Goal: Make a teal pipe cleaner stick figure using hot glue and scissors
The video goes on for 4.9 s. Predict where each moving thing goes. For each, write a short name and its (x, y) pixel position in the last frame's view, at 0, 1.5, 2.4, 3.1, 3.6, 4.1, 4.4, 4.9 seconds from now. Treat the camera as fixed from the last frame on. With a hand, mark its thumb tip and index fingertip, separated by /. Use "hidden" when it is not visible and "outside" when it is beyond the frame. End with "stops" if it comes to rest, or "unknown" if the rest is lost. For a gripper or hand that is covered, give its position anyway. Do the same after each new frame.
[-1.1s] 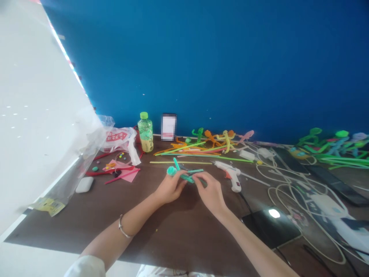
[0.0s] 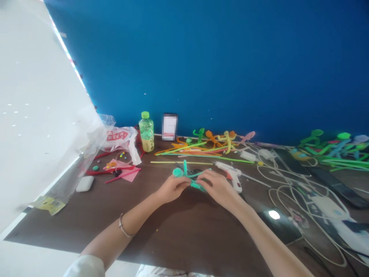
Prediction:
teal pipe cleaner stick figure: (187, 175) (183, 173) (189, 172) (189, 179) (185, 176) (180, 174) (180, 172) (184, 175)
left hand: (188, 183)/(191, 185) (190, 181)/(186, 179) (194, 197)/(193, 169) (193, 185)/(189, 179) (191, 179)/(188, 182) (185, 173)/(183, 178) (185, 174)/(184, 178) (190, 178)/(188, 184)
right hand: (199, 179)/(197, 183) (194, 186)/(188, 187) (199, 173)/(199, 176) (193, 177)/(195, 179) (193, 171)/(193, 176) (187, 180)/(184, 179) (192, 178)/(190, 179) (192, 172)/(191, 174)

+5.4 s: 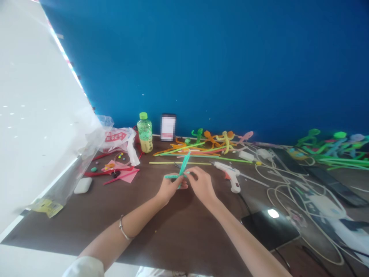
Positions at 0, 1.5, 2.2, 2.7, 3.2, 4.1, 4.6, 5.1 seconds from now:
teal pipe cleaner stick figure: (182, 172) (185, 174) (180, 173) (189, 180) (183, 175) (188, 179) (191, 181) (186, 178)
left hand: (186, 176)/(185, 179) (186, 178)/(186, 182) (181, 173)/(184, 175) (190, 183)/(189, 190) (183, 175)/(185, 180) (187, 178)/(186, 183) (189, 182)/(187, 186) (186, 175)/(185, 182)
right hand: (187, 173)/(184, 175) (191, 174)/(189, 176) (190, 180)/(187, 178) (192, 181)/(191, 182) (187, 179)/(182, 177) (191, 180)/(190, 184) (189, 188)/(190, 188) (189, 183)/(188, 188)

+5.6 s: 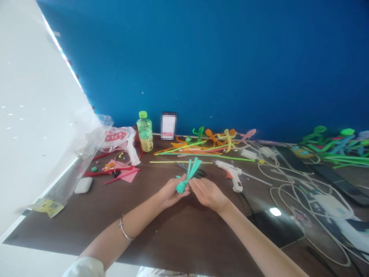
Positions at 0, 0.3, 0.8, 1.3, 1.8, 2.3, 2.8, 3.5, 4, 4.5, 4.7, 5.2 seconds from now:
left hand: (186, 174)/(188, 182) (186, 175)/(187, 181) (190, 186)/(189, 183) (186, 177)/(185, 180) (185, 175)/(184, 177) (186, 176)/(185, 178) (186, 177)/(184, 180) (187, 177)/(183, 184) (182, 174)/(182, 168) (179, 169)/(181, 165) (184, 176)/(184, 166) (190, 181)/(193, 181)
right hand: (191, 187)/(186, 184) (193, 178)/(190, 186) (194, 183)/(193, 184) (188, 181)/(188, 181) (186, 179)/(186, 179) (187, 180)/(187, 181) (187, 181)/(186, 182) (188, 187)/(184, 187) (193, 178)/(190, 176) (215, 176)/(211, 171) (195, 182)/(191, 177) (192, 182)/(189, 179)

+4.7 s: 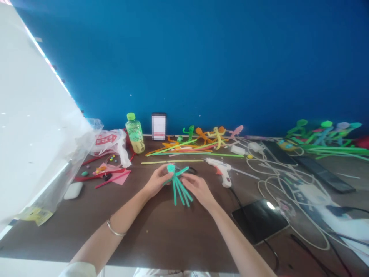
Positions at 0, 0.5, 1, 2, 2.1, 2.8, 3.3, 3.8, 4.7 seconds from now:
teal pipe cleaner stick figure: (175, 178) (181, 176) (179, 174) (158, 158) (152, 156) (146, 152) (142, 153) (145, 154) hidden
left hand: (174, 174)/(175, 164) (180, 179)/(183, 178) (178, 175)/(179, 175) (159, 161)/(158, 161) (153, 158)/(152, 159) (148, 155)/(150, 155) (145, 153)/(147, 157) (148, 153)/(151, 158) unknown
right hand: (184, 180)/(181, 174) (181, 179)/(179, 177) (186, 176)/(187, 173) (205, 167)/(203, 169) (207, 167)/(202, 169) (189, 176)/(186, 174) (170, 154)/(168, 154) (169, 152)/(166, 151) (166, 161)/(168, 165)

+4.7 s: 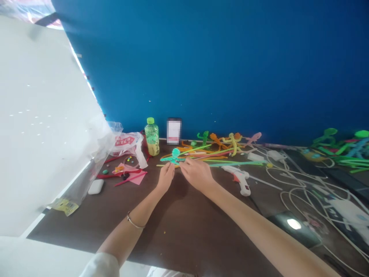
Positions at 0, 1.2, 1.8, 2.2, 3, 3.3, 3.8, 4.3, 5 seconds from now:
teal pipe cleaner stick figure: hidden (177, 165) (198, 185) (191, 181) (183, 165) (177, 164) (180, 166) (185, 169) (190, 174)
long teal pipe cleaner: (222, 165) (216, 182) (211, 145) (213, 140) (205, 181) (232, 190) (218, 183) (223, 197) (230, 203)
right hand: (183, 164)/(184, 169) (188, 169)/(185, 169) (194, 171)/(193, 173) (191, 169)/(187, 169) (175, 180)/(173, 177) (185, 184)/(182, 177) (186, 173)/(183, 172) (186, 173)/(185, 171) (190, 176)/(190, 178)

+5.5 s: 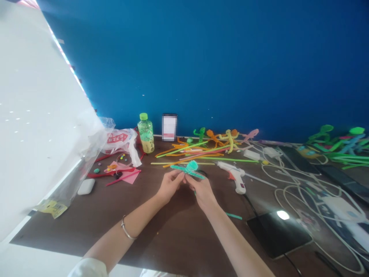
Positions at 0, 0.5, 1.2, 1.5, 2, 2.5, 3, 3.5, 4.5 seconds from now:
long teal pipe cleaner: (228, 215) (175, 224) (192, 231) (200, 228) (200, 230) (199, 227) (206, 217) (212, 215) (213, 168)
right hand: (184, 174)/(186, 177) (184, 178)/(185, 172) (184, 182)/(179, 170) (188, 177)/(184, 172) (185, 178)/(181, 175) (185, 177)/(182, 175) (188, 175)/(187, 177) (189, 178)/(188, 178) (175, 180)/(174, 178)

